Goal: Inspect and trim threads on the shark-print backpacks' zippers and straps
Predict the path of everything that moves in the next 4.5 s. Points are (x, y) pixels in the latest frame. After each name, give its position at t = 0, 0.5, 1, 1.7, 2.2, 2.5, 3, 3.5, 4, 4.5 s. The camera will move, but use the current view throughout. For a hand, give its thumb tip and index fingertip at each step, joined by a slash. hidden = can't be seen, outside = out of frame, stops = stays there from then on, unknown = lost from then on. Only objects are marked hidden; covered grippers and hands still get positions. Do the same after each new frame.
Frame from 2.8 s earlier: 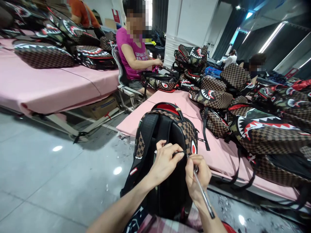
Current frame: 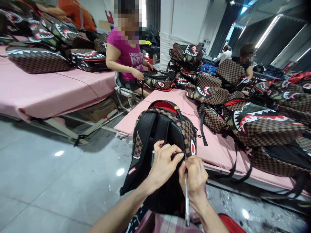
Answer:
clear pen: (187, 194) (191, 195) (191, 193) (192, 193) (195, 194) (192, 192) (194, 191) (198, 190) (200, 183) (196, 180)
right hand: (186, 162)/(183, 168) (186, 162)/(184, 167) (186, 162)/(184, 166) (186, 162)/(184, 166) (187, 163)/(186, 166) (186, 161)/(185, 165) (187, 160)/(185, 165) (188, 161)/(186, 165) (191, 159)/(189, 161) (189, 157)/(187, 159)

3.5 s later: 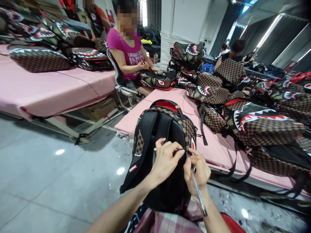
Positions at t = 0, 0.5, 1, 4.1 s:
checkered shark-print backpack: (161, 156) (162, 157) (162, 157) (142, 114)
clear pen: (198, 188) (200, 181) (196, 178) hidden
left hand: (182, 151)/(182, 154) (182, 146)/(183, 149) (183, 146)/(183, 150) (221, 126)/(218, 120)
right hand: (188, 159)/(186, 163) (190, 158)/(189, 159) (189, 155)/(187, 158) (270, 165)/(256, 167)

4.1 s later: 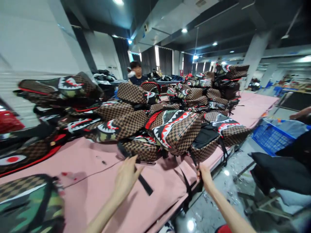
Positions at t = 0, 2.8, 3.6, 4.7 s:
checkered shark-print backpack: (174, 129) outside outside outside
left hand: (139, 165)/(134, 158) outside outside outside
right hand: (199, 164)/(195, 171) (156, 218)/(157, 206) outside outside

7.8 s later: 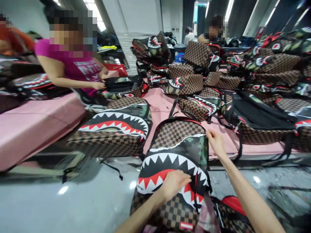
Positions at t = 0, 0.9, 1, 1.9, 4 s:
left hand: (188, 178)/(190, 176) (167, 172)/(162, 170) (166, 169)/(161, 166) (158, 166)/(154, 166) (157, 146)/(156, 141)
right hand: (205, 133)/(204, 135) outside (203, 216)/(198, 215) (189, 151)/(189, 149) (212, 167)/(210, 167)

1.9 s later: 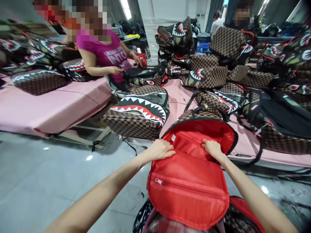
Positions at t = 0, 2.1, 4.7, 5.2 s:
checkered shark-print backpack: (190, 165) (193, 159) (202, 172) (202, 166)
left hand: (174, 152)/(170, 151) (176, 133)/(176, 129) (179, 148)/(178, 147) unknown
right hand: (203, 145)/(203, 143) (227, 164)/(224, 164) (242, 164)/(240, 169) (192, 200)/(185, 183)

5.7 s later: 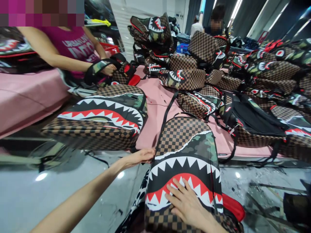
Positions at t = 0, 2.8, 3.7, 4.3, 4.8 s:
checkered shark-print backpack: (185, 173) (163, 192) (167, 185) (169, 184) (170, 184)
small dark thread snips: hidden (175, 195) (184, 198) (190, 201) hidden
left hand: (154, 161)/(154, 159) (171, 190)/(178, 170) (152, 232)/outside outside outside
right hand: (174, 213)/(165, 196) (174, 219)/(178, 217) (177, 232)/(175, 229) (187, 208)/(185, 193) (168, 209)/(174, 205)

